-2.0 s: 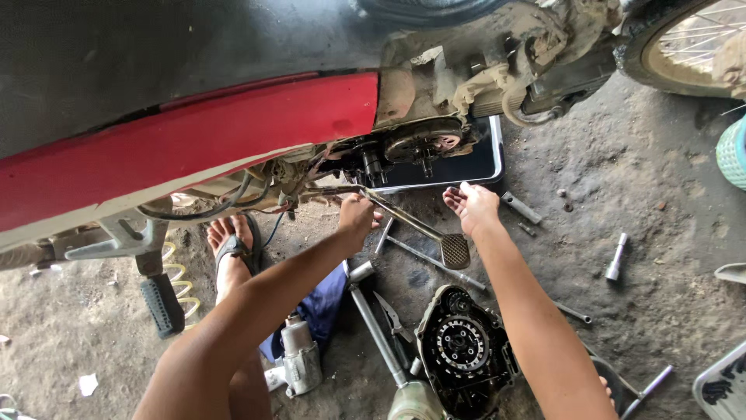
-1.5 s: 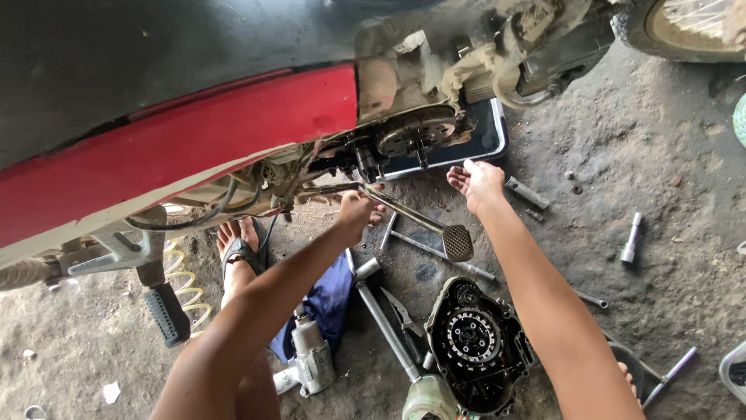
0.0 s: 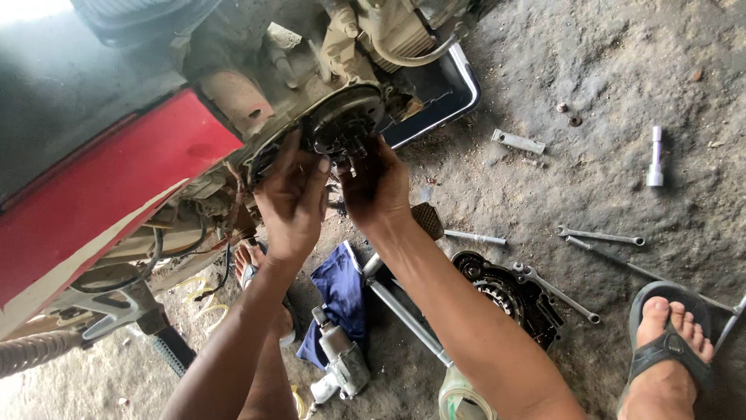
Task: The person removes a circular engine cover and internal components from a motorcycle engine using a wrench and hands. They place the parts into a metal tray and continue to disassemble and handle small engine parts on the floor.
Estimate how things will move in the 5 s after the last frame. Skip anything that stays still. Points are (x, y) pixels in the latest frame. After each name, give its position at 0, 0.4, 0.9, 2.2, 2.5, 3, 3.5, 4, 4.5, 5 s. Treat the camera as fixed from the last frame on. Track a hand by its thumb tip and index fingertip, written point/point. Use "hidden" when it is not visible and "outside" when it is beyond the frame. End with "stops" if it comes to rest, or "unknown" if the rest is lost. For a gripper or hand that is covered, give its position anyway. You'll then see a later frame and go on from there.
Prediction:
left hand: (324, 163)/(304, 129) (321, 158)/(306, 123) (323, 163)/(305, 125) (315, 142)/(313, 127) (316, 144)/(314, 130) (314, 144)/(314, 133) (318, 145)/(319, 136) (315, 143)/(317, 131) (314, 144)/(313, 131) (304, 167)/(293, 140)
right hand: (370, 139)/(364, 126) (376, 132)/(369, 139) (380, 130)/(371, 136) (388, 109)/(359, 109) (382, 111)/(360, 108) (382, 118)/(360, 113) (376, 109)/(356, 110) (378, 120)/(365, 116) (376, 119)/(358, 114) (374, 155)/(362, 152)

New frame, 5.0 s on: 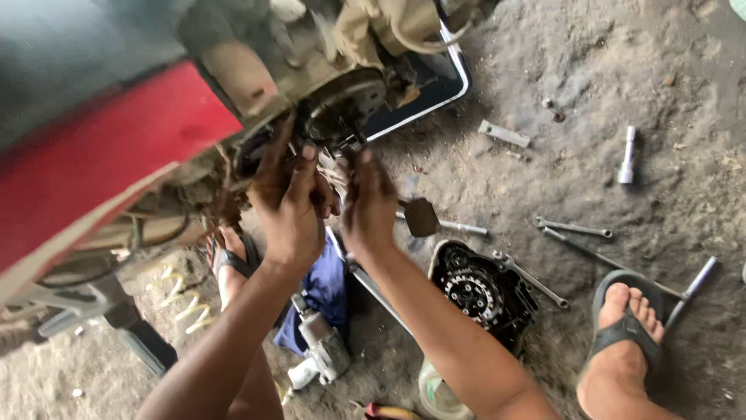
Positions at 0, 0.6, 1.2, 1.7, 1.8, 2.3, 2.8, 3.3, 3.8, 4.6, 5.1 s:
blue cloth rag: (323, 292) (323, 292) (320, 285) (324, 326) (319, 319) (324, 327) (312, 317) (340, 317) stops
long T-handle socket wrench: (611, 262) (611, 262) (611, 262) (611, 262) (611, 262) (611, 262) (611, 262) (611, 262) (623, 307) (352, 256) (353, 231)
left hand: (307, 154)/(293, 124) (319, 252)/(327, 228) (326, 308)/(315, 285) (331, 317)/(331, 308) (323, 330)/(326, 319) (324, 342)/(315, 335) (353, 368)/(353, 349) (345, 385)/(342, 362) (355, 401)/(356, 374) (259, 246)/(278, 237) (270, 223)/(265, 193)
right hand: (374, 143)/(360, 139) (391, 364)/(394, 349) (493, 262)/(500, 247) (316, 350)/(329, 311) (306, 346)/(310, 318) (326, 350)/(334, 345) (605, 226)/(602, 232) (589, 229)/(578, 229) (656, 284)/(651, 292) (407, 290)/(408, 274) (399, 270)/(399, 258)

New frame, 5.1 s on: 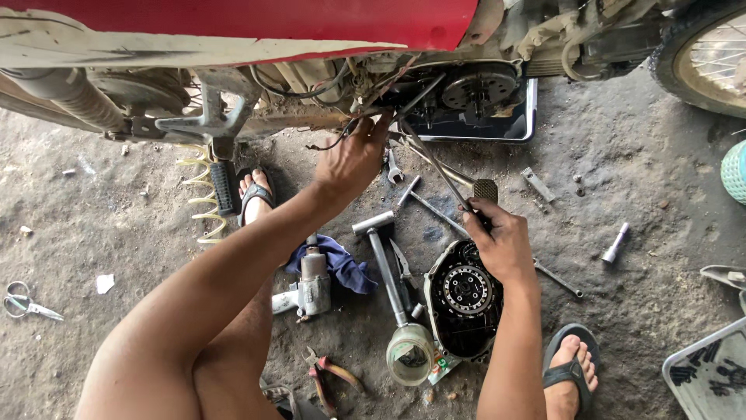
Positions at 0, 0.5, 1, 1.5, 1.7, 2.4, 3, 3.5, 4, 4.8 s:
long T-handle socket wrench: (443, 174) (435, 168) (423, 163) (419, 162) (417, 161) (444, 203) (464, 215) (468, 177) (474, 160) (458, 164)
left hand: (383, 139)/(390, 116) (365, 130)/(376, 119) (364, 125)/(376, 112) (365, 126)/(375, 122) (365, 127)/(376, 120) (386, 184)/(384, 166) (399, 200)/(405, 188) (404, 163)/(403, 172) (409, 153)/(410, 156) (406, 138)/(399, 150)
right hand: (465, 216)/(465, 210) (458, 215)/(452, 212) (442, 216)/(435, 213) (436, 214)/(426, 214) (432, 215)/(422, 216) (477, 245)/(477, 236) (503, 250)/(504, 235) (504, 212)/(508, 200) (519, 191)/(527, 179) (489, 202)/(497, 191)

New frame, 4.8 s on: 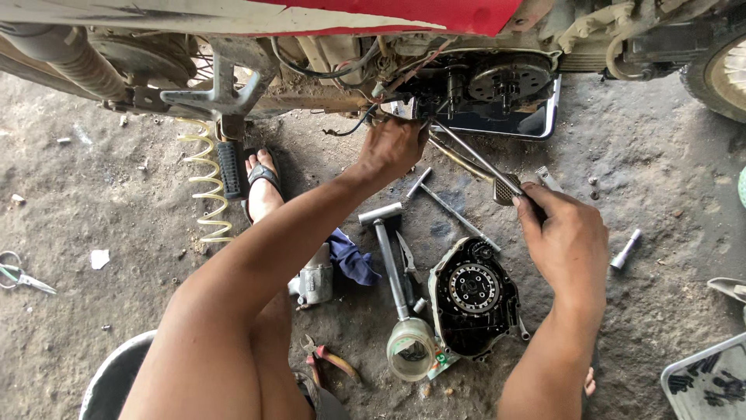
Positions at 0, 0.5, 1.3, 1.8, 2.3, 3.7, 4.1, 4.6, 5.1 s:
long T-handle socket wrench: (481, 160) (480, 165) (482, 171) (587, 229) (611, 262) stops
left hand: (425, 128)/(416, 140) (420, 132)/(414, 142) (428, 161)/(413, 177) (449, 133)/(462, 120) (485, 91)/(494, 57) (498, 76)/(492, 57) (502, 64)/(489, 55) (515, 63)/(495, 61) (516, 68)/(494, 62)
right hand: (514, 204)/(523, 192) (509, 208)/(512, 206) (530, 216)/(530, 203) (599, 266)/(600, 258) (597, 196)/(594, 187) (555, 80)/(517, 66) (539, 87)/(501, 73) (540, 92)/(489, 74) (545, 98)/(489, 78)

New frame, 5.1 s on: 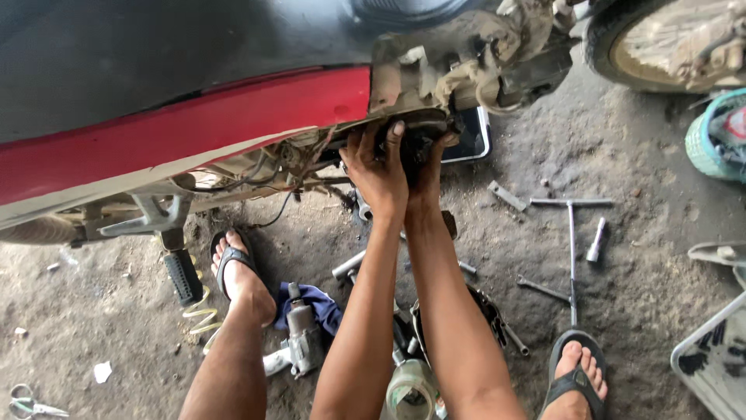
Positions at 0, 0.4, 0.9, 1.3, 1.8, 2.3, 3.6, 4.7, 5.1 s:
long T-handle socket wrench: (572, 260) (572, 260) (572, 260) (572, 260) (572, 260) (574, 248) (396, 218) (403, 214) (404, 215)
left hand: (401, 126)/(385, 123) (397, 130)/(383, 118) (392, 134)/(380, 120) (389, 135)/(377, 119) (379, 150)/(381, 123) (364, 166)/(378, 121) (380, 146)/(387, 120) (390, 136)/(380, 117) (390, 136)/(383, 119)
right hand: (452, 130)/(404, 122) (451, 128)/(404, 119) (450, 120)/(410, 121) (451, 106)/(405, 111) (483, 134)/(461, 142) (569, 266)/(578, 271) (425, 251)/(424, 244) (431, 244)/(430, 228) (429, 250)/(430, 242)

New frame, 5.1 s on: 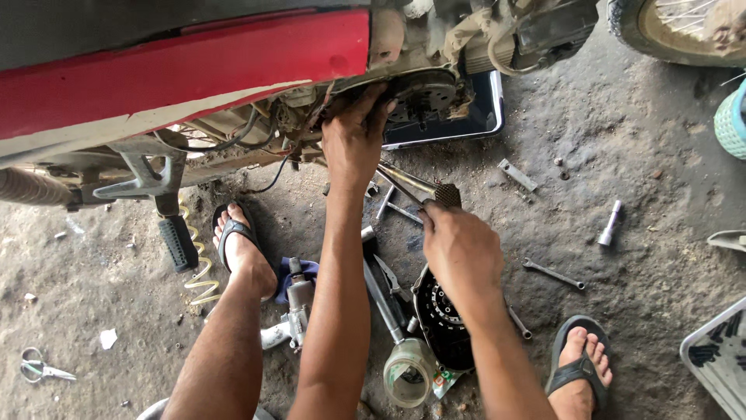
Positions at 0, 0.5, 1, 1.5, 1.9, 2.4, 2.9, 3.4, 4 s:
long T-handle socket wrench: (401, 188) (400, 185) (403, 191) (402, 195) (397, 202) (452, 231) (585, 207) (581, 232) (581, 232)
right hand: (426, 227)/(428, 220) (426, 224)/(424, 218) (428, 224)/(430, 225) (428, 231)/(427, 230) (421, 241)/(422, 235) (488, 249)/(479, 239) (590, 241)/(597, 238) (467, 108)/(434, 119) (459, 66)/(416, 82)

